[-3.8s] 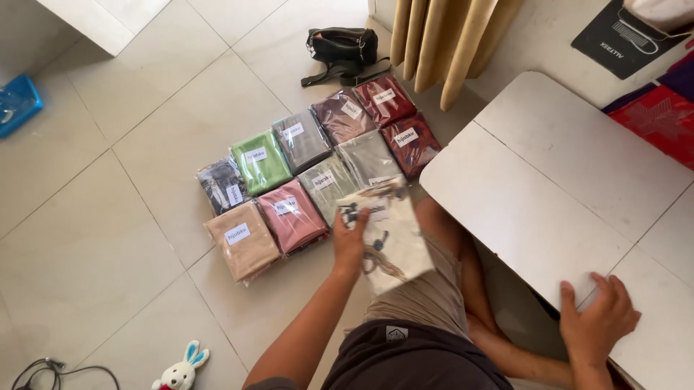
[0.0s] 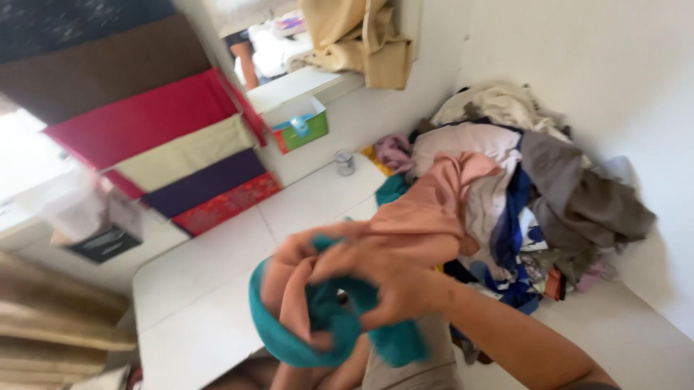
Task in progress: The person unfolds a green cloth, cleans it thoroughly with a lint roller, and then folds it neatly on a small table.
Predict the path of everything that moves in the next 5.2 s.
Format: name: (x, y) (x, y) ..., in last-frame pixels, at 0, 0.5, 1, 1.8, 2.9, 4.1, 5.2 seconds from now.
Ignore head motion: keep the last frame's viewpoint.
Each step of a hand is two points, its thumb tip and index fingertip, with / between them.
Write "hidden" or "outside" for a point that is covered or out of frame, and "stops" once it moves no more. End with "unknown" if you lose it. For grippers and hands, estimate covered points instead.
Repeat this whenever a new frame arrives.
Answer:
teal green cloth: (325, 325) (192, 355) outside (226, 261) (241, 261) (222, 281) (224, 268)
salmon pink cloth: (418, 222) (344, 252) (387, 214) (453, 156) stops
right hand: (351, 330)/(325, 277) (412, 212)/(401, 213) unknown

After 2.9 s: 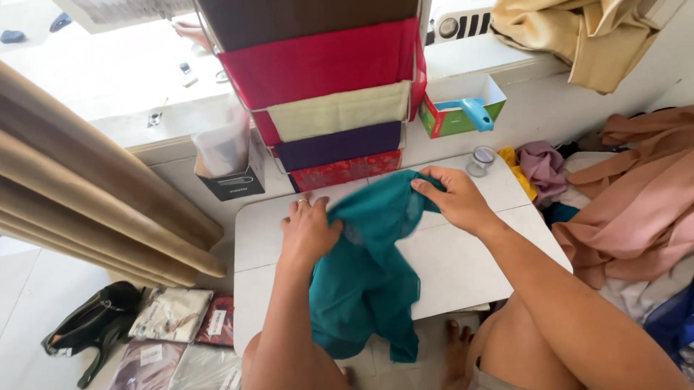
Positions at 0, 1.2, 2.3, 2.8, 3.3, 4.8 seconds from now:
teal green cloth: (363, 265) (347, 291) (345, 270) (339, 262) (373, 263) (364, 256)
left hand: (340, 220)/(336, 203) (375, 249)/(347, 204) (293, 213)/(290, 200) (183, 215)/(184, 207) (45, 329)/(40, 328) (278, 216)/(279, 211)
right hand: (414, 183)/(408, 188) (403, 235)/(394, 238) (410, 213)/(401, 214) (419, 240)/(419, 239) (499, 201)/(499, 196) (430, 202)/(419, 204)

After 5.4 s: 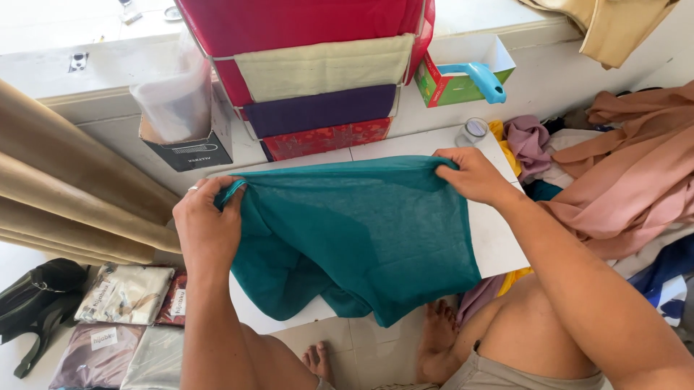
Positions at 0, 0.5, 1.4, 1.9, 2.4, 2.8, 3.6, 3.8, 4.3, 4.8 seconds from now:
teal green cloth: (352, 233) (353, 232) (349, 240) (348, 242) (336, 262) (339, 258) (326, 254) (326, 245) (355, 238) (359, 234)
left hand: (237, 186)/(238, 182) (237, 193)/(238, 188) (251, 214)/(254, 207) (257, 222)/(264, 213) (259, 222)/(265, 214) (270, 234)/(279, 225) (244, 223)/(250, 213) (228, 210)/(229, 203) (244, 203)/(244, 198) (256, 211)/(260, 202)
right hand: (439, 171)/(433, 175) (439, 166)/(441, 164) (443, 191)/(432, 170) (435, 208)/(422, 190) (423, 193)/(423, 181) (396, 229)/(384, 207) (366, 227)/(359, 223) (393, 199)/(389, 197) (436, 159)/(433, 156) (449, 136)/(443, 145)

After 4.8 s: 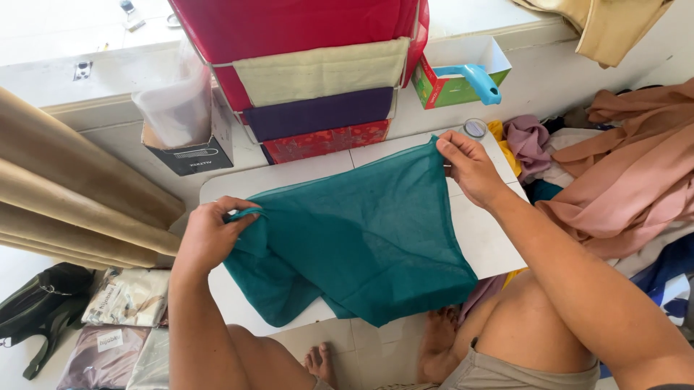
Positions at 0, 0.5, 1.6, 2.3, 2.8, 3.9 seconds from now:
teal green cloth: (352, 238) (357, 250) (358, 255) (353, 257) (351, 255) (336, 251)
left hand: (251, 218)/(255, 208) (216, 203)/(218, 198) (345, 206)/(344, 206) (345, 209)/(345, 199) (355, 210)/(349, 200) (327, 203)/(328, 200)
right hand: (440, 139)/(434, 149) (469, 137)/(468, 139) (366, 197)/(368, 206) (356, 204)/(359, 204) (356, 202)/(351, 205) (338, 247)/(329, 227)

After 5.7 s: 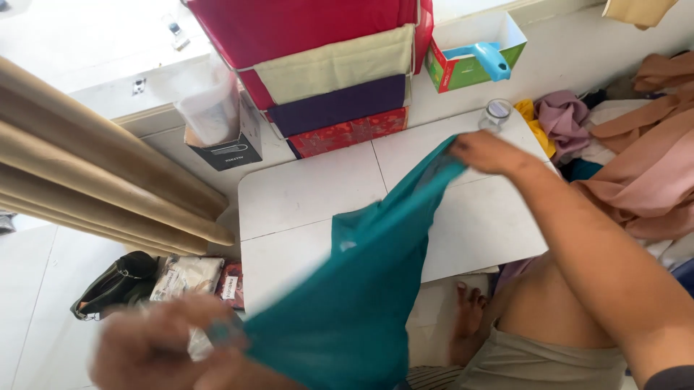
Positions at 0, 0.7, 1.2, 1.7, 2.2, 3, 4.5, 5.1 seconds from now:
teal green cloth: (358, 282) (412, 292) (353, 262) (406, 280) (376, 227) (369, 225) (372, 220) (373, 218)
right hand: (451, 153)/(457, 159) (649, 221)/(652, 205) (583, 131)/(590, 118) (602, 134)/(596, 129) (498, 133)/(490, 124) (435, 150)/(437, 126) (413, 177)/(418, 143) (429, 212)/(421, 173)

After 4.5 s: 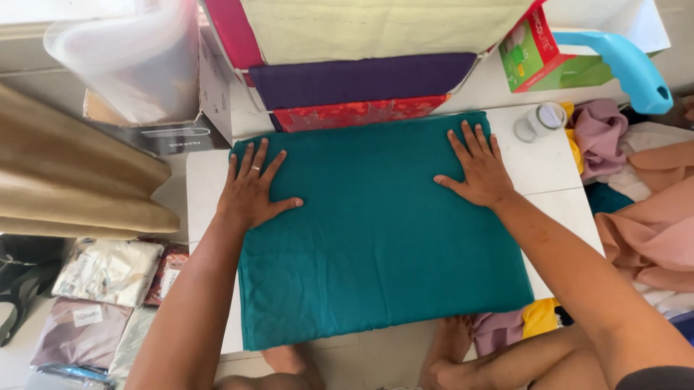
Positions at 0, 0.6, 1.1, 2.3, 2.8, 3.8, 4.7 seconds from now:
teal green cloth: (377, 227) (383, 231) (386, 248) stops
blue lint roller: (618, 60) (618, 60) (634, 26) (498, 166) (485, 141) (501, 290) (465, 271)
left hand: (301, 205)/(282, 152) (301, 277)/(297, 217) (269, 246)/(262, 212) (273, 263)/(265, 247) (279, 263)/(273, 232) (266, 279)/(271, 232) (260, 309)/(263, 235)
right hand: (437, 178)/(450, 132) (455, 231)/(454, 178) (618, 44)/outside (520, 185)/(517, 167) (501, 173)/(499, 150) (527, 291)/(526, 276) (516, 281)/(489, 271)

